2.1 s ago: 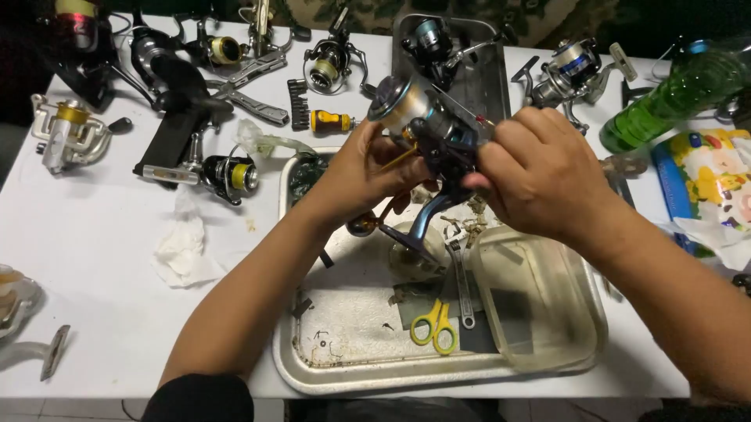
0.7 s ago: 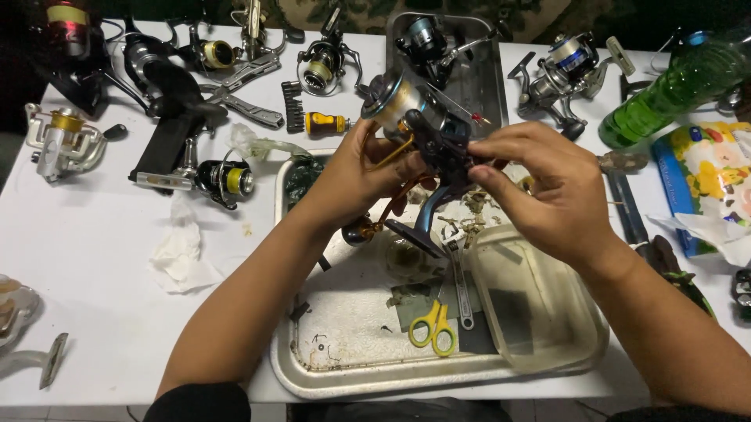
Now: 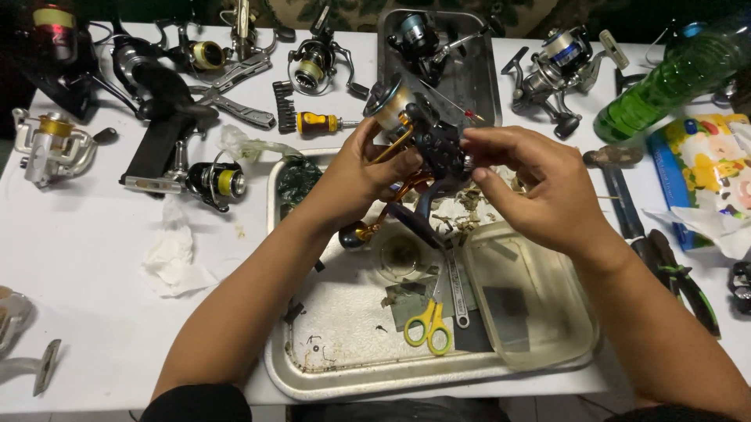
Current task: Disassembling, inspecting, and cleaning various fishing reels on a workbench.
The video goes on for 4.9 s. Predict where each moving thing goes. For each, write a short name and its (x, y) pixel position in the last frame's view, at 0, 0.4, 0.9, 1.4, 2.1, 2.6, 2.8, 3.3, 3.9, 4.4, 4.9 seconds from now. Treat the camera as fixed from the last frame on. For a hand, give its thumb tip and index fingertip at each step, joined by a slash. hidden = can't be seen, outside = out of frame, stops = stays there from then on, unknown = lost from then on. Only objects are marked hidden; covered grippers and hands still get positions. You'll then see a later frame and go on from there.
blue spinning reel with gold bail: (425, 135) (420, 134) (394, 152) (392, 169) (395, 188) (420, 161) (421, 156) (426, 156) (425, 158) (423, 156) (428, 153)
orange reel handle with ball knob: (380, 215) (379, 214) (348, 221) (356, 219) (352, 225) (374, 224) (375, 224) (374, 225) (369, 227) (364, 225) (361, 225)
small round reel side cap: (468, 162) (485, 153) (494, 169) (481, 192) (468, 215) (465, 186) (461, 184) (462, 183) hidden hidden hidden
left hand: (420, 156)/(407, 131) (409, 148)/(404, 114) (381, 164)/(396, 147) (384, 190)/(404, 161) (394, 207)/(422, 154) (411, 191)/(424, 178) (415, 187)/(422, 163) (426, 190)/(418, 150) (424, 195)/(420, 131) (423, 196)/(416, 148) (419, 181)/(409, 132)
right hand: (475, 175)/(465, 134) (492, 166)/(485, 136) (506, 171)/(491, 153) (491, 199)/(481, 175) (481, 231)/(474, 202) (468, 202)/(473, 174) (463, 194)/(465, 178) (461, 187)/(462, 174) (456, 196)/(488, 192) (454, 197)/(475, 185) (461, 188)/(471, 191)

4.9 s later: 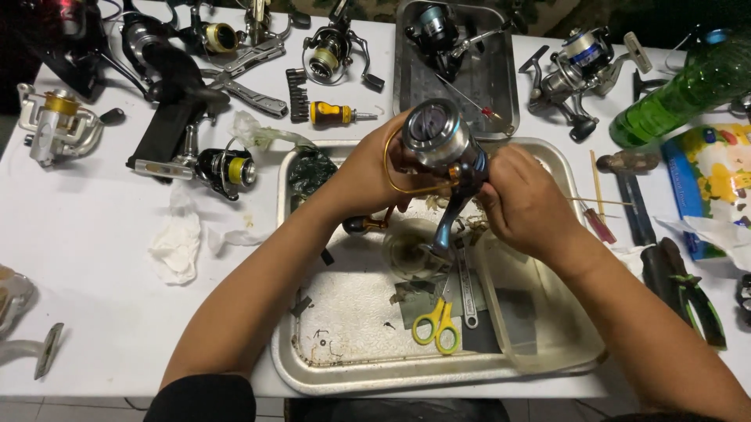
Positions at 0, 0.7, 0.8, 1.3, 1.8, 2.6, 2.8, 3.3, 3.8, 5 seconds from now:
blue spinning reel with gold bail: (449, 150) (466, 71) (486, 29) outside outside outside outside (591, 69) (625, 121) (612, 167)
orange reel handle with ball knob: (378, 222) (419, 188) (459, 151) (364, 14) outside outside (460, 19) (491, 137) (523, 183) (561, 184)
left hand: (441, 178)/(432, 128) (432, 100)/(454, 73) (403, 65)/(430, 11) (377, 4)/(423, 55) outside/(415, 12) outside/(388, 11) outside (459, 164)/(459, 143) (494, 216)/(491, 198) (552, 178)/(565, 143)
right hand: (482, 188)/(490, 191) (449, 120)/(485, 1) (483, 63)/outside outside outside unknown

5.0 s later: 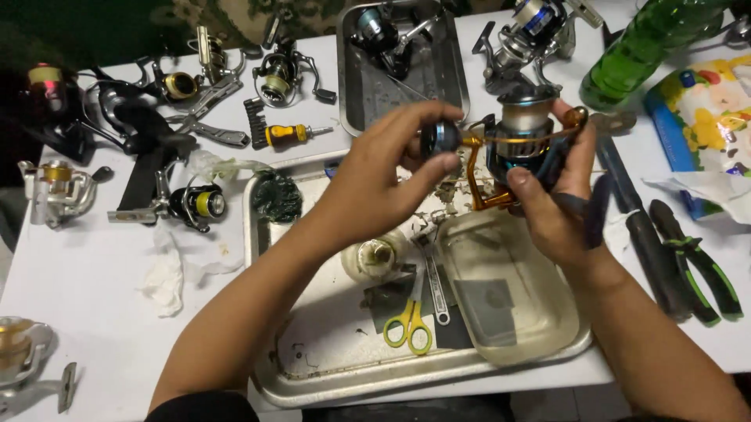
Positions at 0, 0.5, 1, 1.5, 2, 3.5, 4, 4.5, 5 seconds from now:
blue spinning reel with gold bail: (528, 143) (533, 151) (555, 140) (564, 138) (588, 136) (605, 135) (632, 123) (619, 125) (611, 124)
orange reel handle with ball knob: (473, 170) (454, 176) (475, 167) (466, 168) (482, 195) (503, 191) (446, 151) (382, 75) (402, 77)
left hand: (454, 167)/(462, 129) (435, 170)/(436, 144) (461, 153)/(460, 131) (446, 153)/(460, 140) (453, 214)/(464, 180) (521, 204)/(519, 191) (448, 157)/(449, 164) (376, 85)/(384, 91) (398, 82)/(409, 69)
right hand: (522, 168)/(559, 100) (523, 176)/(571, 114) (549, 162)/(602, 100) (551, 171)/(616, 104) (568, 167)/(646, 102) (578, 173)/(676, 119) (604, 150)/(698, 111) (595, 142)/(683, 106) (612, 138)/(635, 118)

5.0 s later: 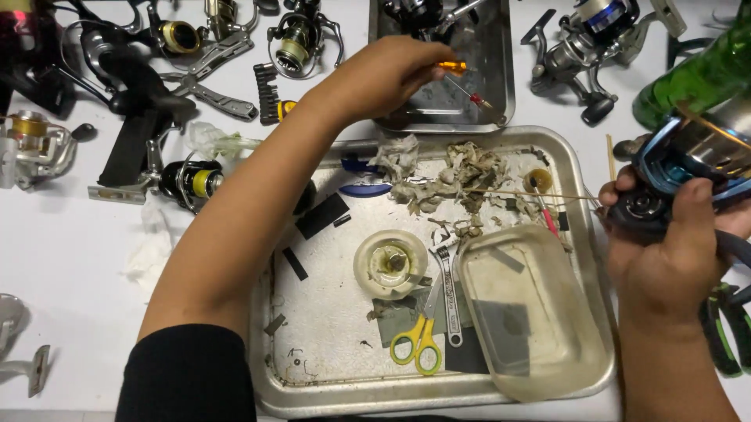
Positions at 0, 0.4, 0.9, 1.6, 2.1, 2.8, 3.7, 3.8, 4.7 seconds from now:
blue spinning reel with gold bail: (692, 162) (687, 151) (671, 153) (633, 167) (649, 163) (638, 162) (620, 183) stops
orange reel handle with ball knob: (448, 67) (435, 101) (410, 85) (408, 116) (426, 88) (334, 112) (321, 175) (321, 175) (295, 149)
left hand: (443, 73)/(456, 58) (429, 106)/(438, 105) (376, 99)/(388, 80) (392, 94)/(419, 100) (416, 95)/(412, 93) (292, 131)/(322, 118) (275, 178)/(292, 168) (276, 177)/(292, 168) (255, 167)/(262, 159)
right hand: (694, 180)/(720, 158) (673, 172)/(728, 144) (668, 172)/(737, 139) (664, 174)/(668, 124) (675, 168)/(682, 127) (668, 170)/(633, 140) (652, 182)/(632, 153) (653, 181)/(630, 152) (651, 185)/(629, 161)

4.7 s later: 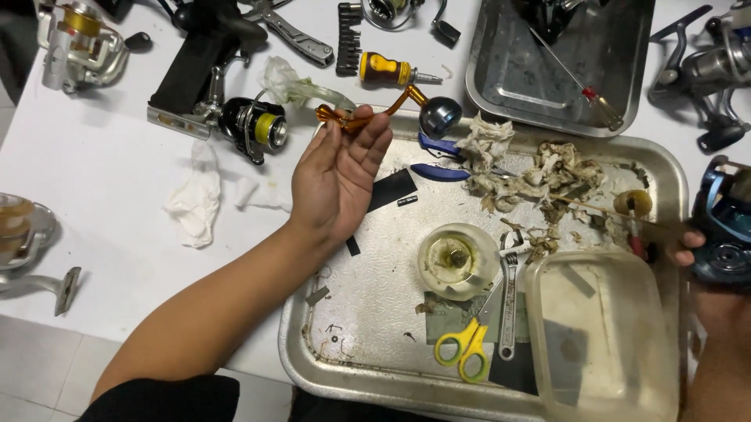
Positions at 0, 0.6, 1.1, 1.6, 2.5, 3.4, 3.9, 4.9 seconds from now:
blue spinning reel with gold bail: (725, 223) (721, 222) (721, 223) (724, 220) (742, 210) outside (582, 31) (531, 77)
orange reel handle with ball knob: (387, 113) (388, 118) (420, 147) (424, 157) (428, 155) (419, 158) (409, 153) (400, 137)
left hand: (337, 124)/(347, 117) (336, 125)/(349, 117) (359, 148)/(370, 134) (386, 176)/(402, 159) (419, 194)/(426, 181) (423, 197)/(424, 178) (412, 185)/(412, 170) (397, 159)/(398, 147)
right hand: outside/(746, 203) outside/(740, 199) outside/(741, 191) outside/(732, 199) outside/(746, 176) outside (587, 14)/(594, 5) (534, 59)/(564, 34)

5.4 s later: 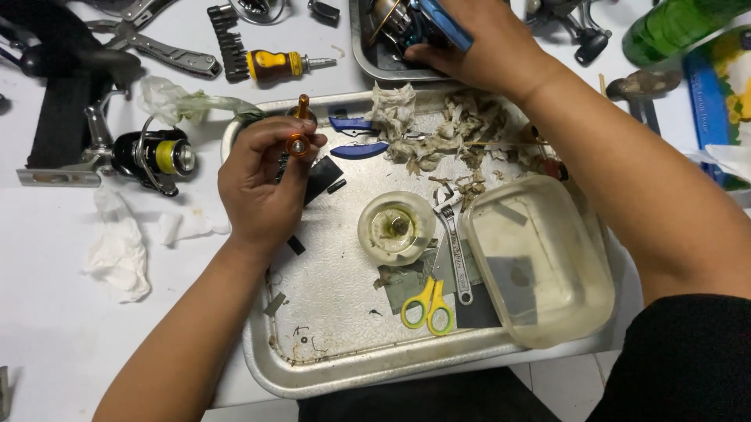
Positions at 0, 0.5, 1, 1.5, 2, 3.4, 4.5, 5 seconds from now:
orange reel handle with ball knob: (300, 127) (267, 94) (325, 95) (354, 134) (374, 153) (353, 128) (456, 64) (416, 51)
long thin wooden skewer: (522, 144) (522, 144) (628, 125) (585, 143) (632, 125) (562, 79) (569, 63) (628, 95)
wad of dirty tissue scraps: (468, 124) (468, 124) (468, 124) (468, 124) (468, 124) (472, 106) (489, 112) (484, 115)
left hand: (302, 146)/(299, 136) (274, 102)/(277, 87) (337, 105)/(334, 107) (381, 145)/(364, 140) (405, 159)/(391, 153) (371, 126)/(362, 131) (459, 109)/(450, 98) (452, 79)/(429, 78)

